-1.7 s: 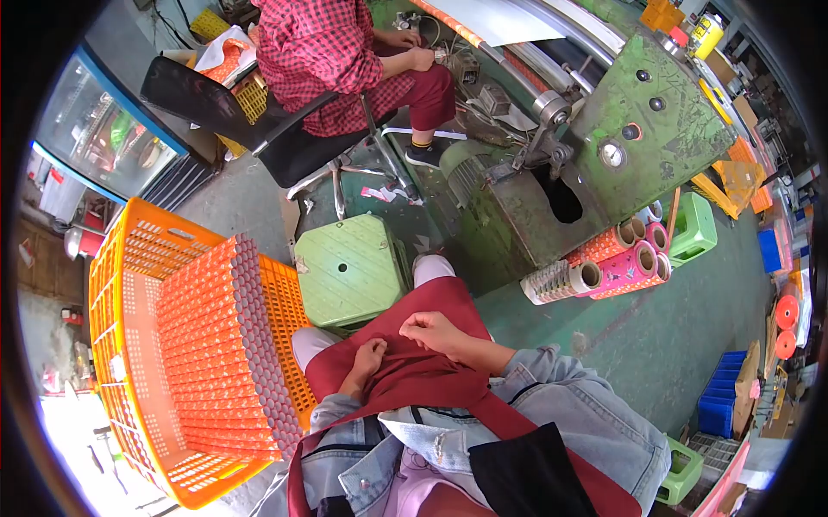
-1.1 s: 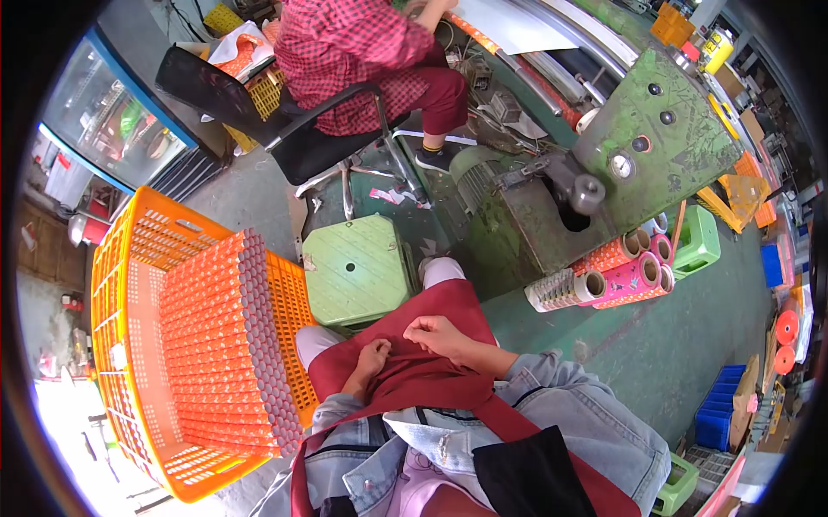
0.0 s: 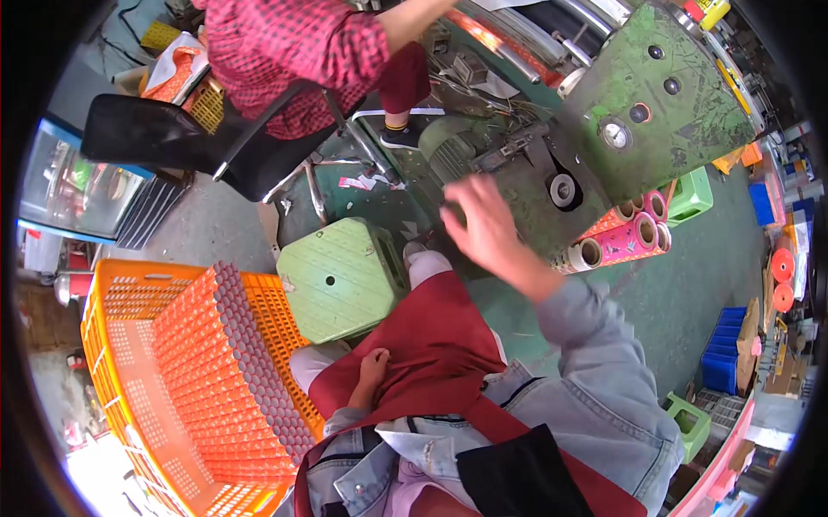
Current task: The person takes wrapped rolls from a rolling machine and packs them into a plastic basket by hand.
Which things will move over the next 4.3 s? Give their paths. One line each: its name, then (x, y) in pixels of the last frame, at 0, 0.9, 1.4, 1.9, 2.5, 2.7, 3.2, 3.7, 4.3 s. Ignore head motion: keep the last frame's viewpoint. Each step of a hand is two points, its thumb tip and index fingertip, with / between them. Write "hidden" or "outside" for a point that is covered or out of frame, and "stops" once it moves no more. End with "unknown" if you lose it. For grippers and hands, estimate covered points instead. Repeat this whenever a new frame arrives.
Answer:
orange patterned wrapping paper roll: (476, 31) (545, 256) (274, 326) (225, 318) (236, 354) (236, 356) (188, 308) (196, 295) (191, 300)
left hand: (387, 351)/(388, 352) (371, 297)/(363, 287) (255, 285)/(239, 286) (195, 323)/(173, 307) (240, 372)/(224, 365) (246, 390)/(237, 379) (186, 331)/(177, 320) (183, 311)/(180, 304) (173, 307)/(171, 308)
right hand: (451, 208)/(455, 192) (551, 279)/(551, 263) (280, 295)/(279, 284) (270, 293)/(274, 290) (262, 319)/(253, 316) (261, 320)/(251, 315) (232, 276)/(220, 264) (214, 278)/(226, 280) (226, 278)/(220, 271)

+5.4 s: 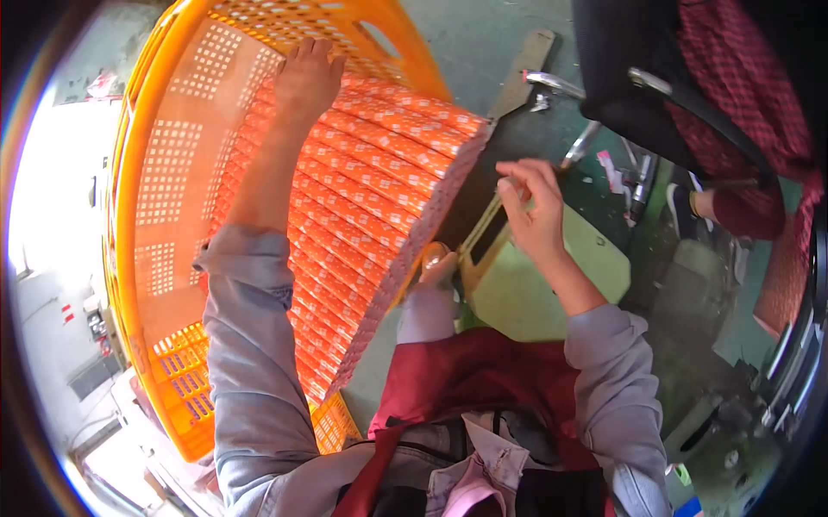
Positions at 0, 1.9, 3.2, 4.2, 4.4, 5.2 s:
orange patterned wrapping paper roll: hidden hidden hidden (791, 397) (716, 498) (584, 506)
left hand: (342, 57)/(327, 47) (512, 412)/(500, 399) (513, 409)/(501, 398) (508, 397)/(494, 386) (527, 399)/(516, 387) outside

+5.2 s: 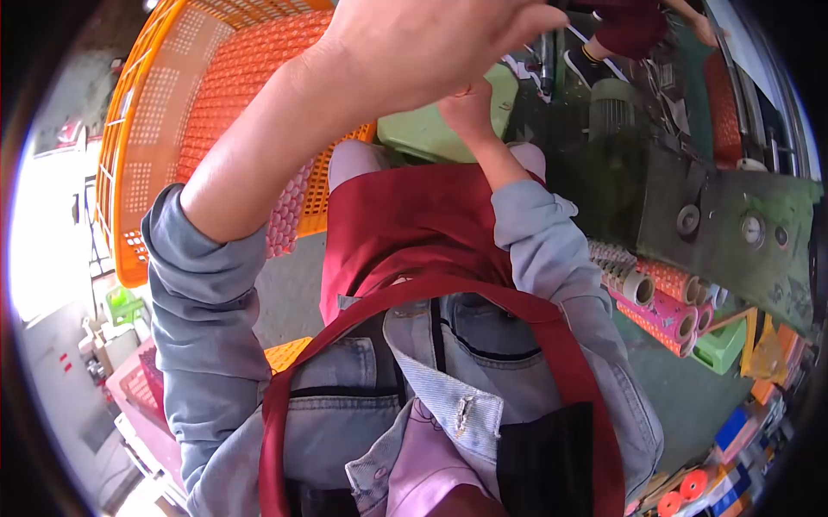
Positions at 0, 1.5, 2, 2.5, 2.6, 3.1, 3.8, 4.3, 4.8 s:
orange patterned wrapping paper roll: (463, 90) (305, 6) (310, 22) (297, 28) (299, 27) (303, 28) hidden hidden hidden
left hand: (560, 19)/(516, 7) (283, 21)/(282, 7) (290, 26)/(291, 17) (275, 25)/(274, 20) (269, 23)/(268, 20) (263, 25)/(256, 20) (464, 191)/(466, 187) (447, 222)/(442, 215) (446, 223)/(441, 218)
right hand: (428, 78)/(436, 77) (366, 8)/outside (348, 4)/(355, 17) (352, 9)/(357, 7) (346, 10)/(345, 5) (354, 10)/(351, 6) (452, 174)/(452, 172) (492, 231)/(493, 228) (475, 232)/(477, 227)

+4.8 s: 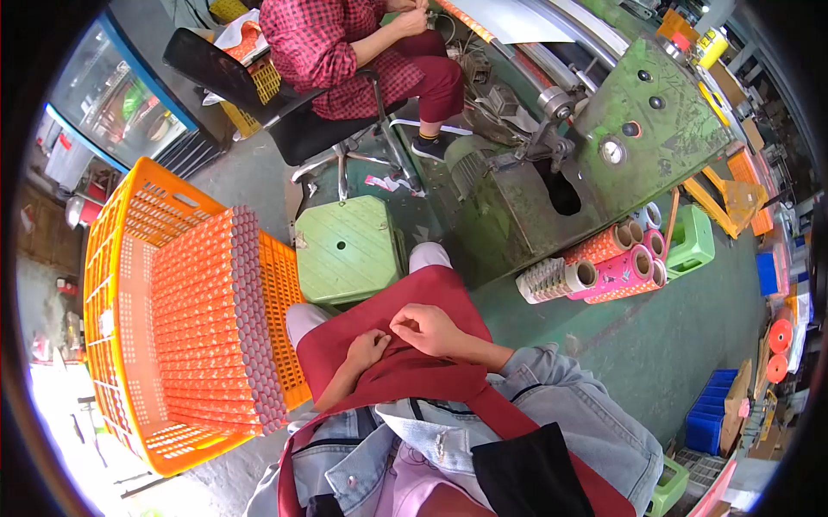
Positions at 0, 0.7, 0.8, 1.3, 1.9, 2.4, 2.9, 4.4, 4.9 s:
left hand: (389, 338)/(384, 336) (387, 335)/(383, 335) (386, 336)/(383, 335) (387, 335)/(383, 335) (386, 335)/(384, 334) (391, 330)/(388, 330) (392, 328)/(388, 329) (368, 169)/(352, 135) (307, 193)/(298, 171)
right hand: (396, 328)/(397, 324) (393, 324)/(395, 321) (392, 324)/(394, 321) (392, 324)/(393, 322) (392, 317)/(394, 315) (431, 261)/(434, 259) (440, 252)/(451, 248) (341, 234)/(339, 223) (311, 247)/(316, 242)

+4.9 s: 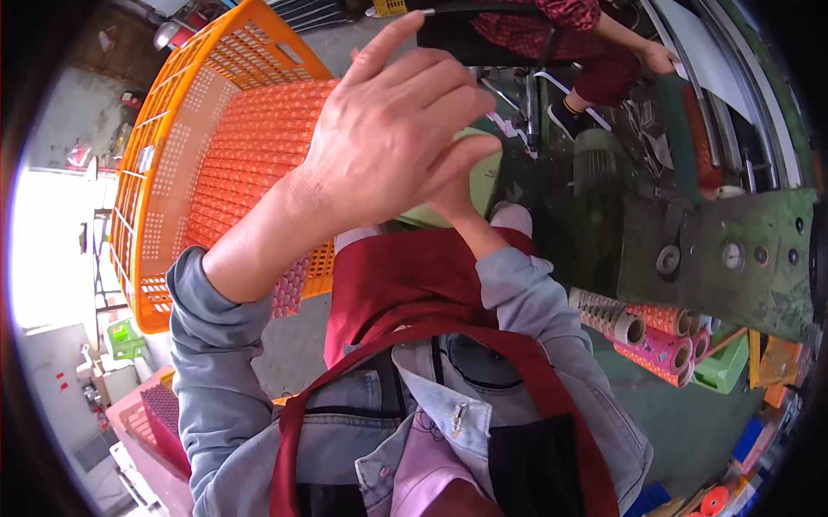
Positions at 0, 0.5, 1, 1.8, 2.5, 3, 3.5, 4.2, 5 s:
orange patterned wrapping paper roll: hidden (388, 152) (359, 146) (305, 73) (311, 86) (308, 87) (304, 86) (309, 89) hidden
left hand: (462, 124)/(464, 91) (338, 169)/(333, 135) (315, 164)/(304, 144) (275, 80)/(268, 66) (274, 79)/(262, 80) (263, 79)/(257, 82) (263, 80)/(257, 81) (258, 76)/(248, 74) (444, 261)/(439, 243)
right hand: (415, 166)/(423, 164) (405, 151)/(406, 139) (374, 130)/(369, 116) (338, 65)/(338, 55) (345, 69)/(352, 77) (354, 74)/(356, 75) (351, 76)/(355, 75) (385, 105)/(385, 103) (481, 267)/(484, 266)

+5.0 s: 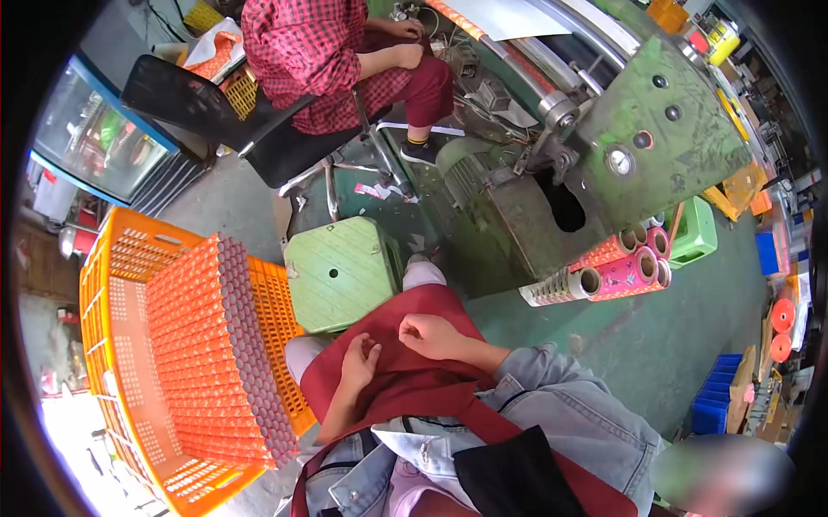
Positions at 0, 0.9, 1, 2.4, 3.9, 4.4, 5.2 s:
orange patterned wrapping paper roll: (455, 18) (455, 18) (455, 18) (529, 83) (253, 311) (227, 402) hidden
left hand: (378, 346)/(367, 334) (387, 369)/(376, 353) (386, 370)/(376, 353) (394, 347)/(384, 333) (205, 369)/(173, 364) (243, 472)/(218, 464) unknown
right hand: (402, 338)/(405, 334) (394, 376)/(396, 370) (392, 377)/(395, 372) (549, 117)/(555, 111) (280, 311)/(280, 304) (234, 383)/(221, 378) unknown

